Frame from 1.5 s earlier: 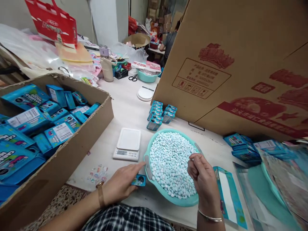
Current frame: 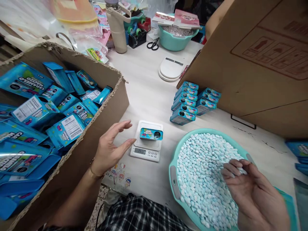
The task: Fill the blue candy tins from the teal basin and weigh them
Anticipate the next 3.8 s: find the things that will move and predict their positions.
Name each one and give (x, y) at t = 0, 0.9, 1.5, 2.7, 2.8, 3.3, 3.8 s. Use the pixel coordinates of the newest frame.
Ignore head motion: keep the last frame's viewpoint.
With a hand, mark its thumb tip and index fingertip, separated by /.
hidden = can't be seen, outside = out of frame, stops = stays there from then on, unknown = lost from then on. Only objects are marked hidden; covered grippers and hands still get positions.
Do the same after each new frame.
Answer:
left hand: (134, 139)/(132, 121) (159, 143)/(157, 126) (123, 156)/(121, 145) (151, 142)/(149, 126) (149, 142)/(147, 126) (136, 138)/(133, 125) (163, 138)/(157, 132)
right hand: (245, 160)/(244, 163) (196, 129)/(193, 130) (202, 172)/(201, 161) (156, 134)/(152, 132) (157, 133)/(153, 133) (184, 133)/(177, 132) (190, 138)/(182, 137)

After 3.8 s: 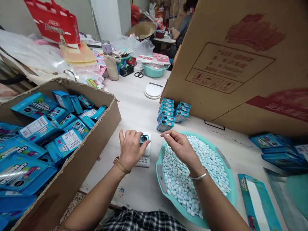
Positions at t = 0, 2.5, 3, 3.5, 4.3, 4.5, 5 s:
blue candy tin: (143, 139) (182, 119) stops
blue candy tin: hidden hidden hidden (109, 221) (169, 188) (179, 204) (200, 178)
blue candy tin: hidden hidden hidden (100, 183) (209, 192) (201, 218) (201, 196)
left hand: (149, 140)/(144, 136) (77, 98)/(76, 95) unknown

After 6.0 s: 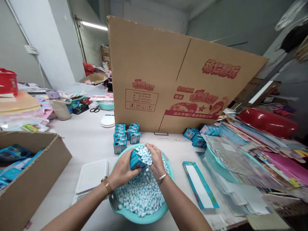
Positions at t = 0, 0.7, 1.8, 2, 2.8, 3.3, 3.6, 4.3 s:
blue candy tin: (136, 155) (134, 155) (138, 158) (136, 158) (137, 155) (139, 158) (137, 162) (138, 167)
blue candy tin: (136, 162) (133, 163) (138, 166) (135, 166) (136, 163) (138, 167) (135, 172) (138, 175)
left hand: (139, 167)/(135, 149) (134, 169)/(133, 151) (136, 172)/(137, 153) (137, 170)/(133, 152) (135, 169)/(135, 151) (141, 174)/(137, 152) (136, 179)/(134, 156) (132, 176)/(140, 163)
right hand: (147, 144)/(145, 147) (142, 142)/(142, 147) (145, 148)/(144, 149) (142, 144)/(141, 147) (144, 144)/(143, 147) (148, 144)/(141, 149) (152, 147)/(144, 149) (147, 156)/(145, 157)

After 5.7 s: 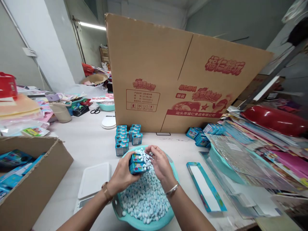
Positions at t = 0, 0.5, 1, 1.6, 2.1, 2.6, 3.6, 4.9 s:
blue candy tin: (138, 158) (142, 162) (130, 173) (109, 173) (92, 169) (94, 173) (94, 173) (146, 166)
blue candy tin: (138, 168) (142, 173) (126, 186) (103, 186) (87, 180) outside (98, 227) (98, 227)
left hand: (140, 174)/(138, 154) (144, 181)/(140, 157) (130, 197)/(130, 165) (105, 195)/(105, 166) (90, 184)/(89, 173) outside/(71, 223) (84, 190)/(74, 175) (141, 167)/(151, 158)
right hand: (150, 148)/(148, 151) (151, 149)/(146, 154) (155, 162)/(152, 161) (144, 177)/(144, 177) (154, 163)/(154, 163) (158, 164)/(159, 163) (151, 164)/(153, 166) (151, 159)/(149, 160)

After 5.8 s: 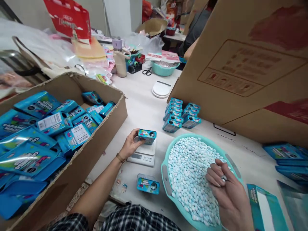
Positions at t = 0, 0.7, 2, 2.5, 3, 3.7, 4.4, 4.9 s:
blue candy tin: (147, 136) (143, 134) (144, 136) (145, 136) (146, 136) (163, 131) (193, 123) (193, 125)
left hand: (145, 140)/(141, 131) (131, 138)/(127, 122) (148, 142)/(145, 126) (135, 139)/(133, 126) (143, 133)/(144, 133) (163, 131)/(166, 129) (197, 120)/(202, 126) (197, 119)/(203, 120)
right hand: (219, 162)/(219, 163) (200, 135)/(197, 137) (171, 111)/(167, 119) (195, 125)/(193, 127) (202, 130)/(200, 134) (265, 173)/(262, 178) (304, 211)/(298, 217) (282, 198)/(285, 207)

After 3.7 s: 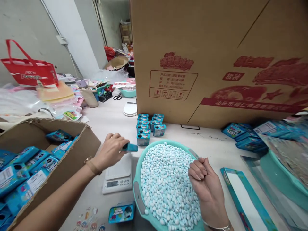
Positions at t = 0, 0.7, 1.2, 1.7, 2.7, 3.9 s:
blue candy tin: (130, 148) (160, 131) (159, 134) stops
blue candy tin: (121, 214) (121, 214) (121, 214) (124, 214) (110, 158) (118, 150)
handful of pale blue candies: hidden hidden hidden hidden (177, 166) (156, 153)
left hand: (126, 148)/(130, 146) (158, 129)/(164, 132) (155, 128)/(159, 128) outside/(129, 201) (91, 169)/(85, 155) (119, 153)/(118, 150)
right hand: (202, 157)/(204, 162) (238, 178)/(239, 185) (224, 174)/(228, 181) (189, 166)/(192, 168) (179, 157)/(179, 156) (157, 142)/(157, 144)

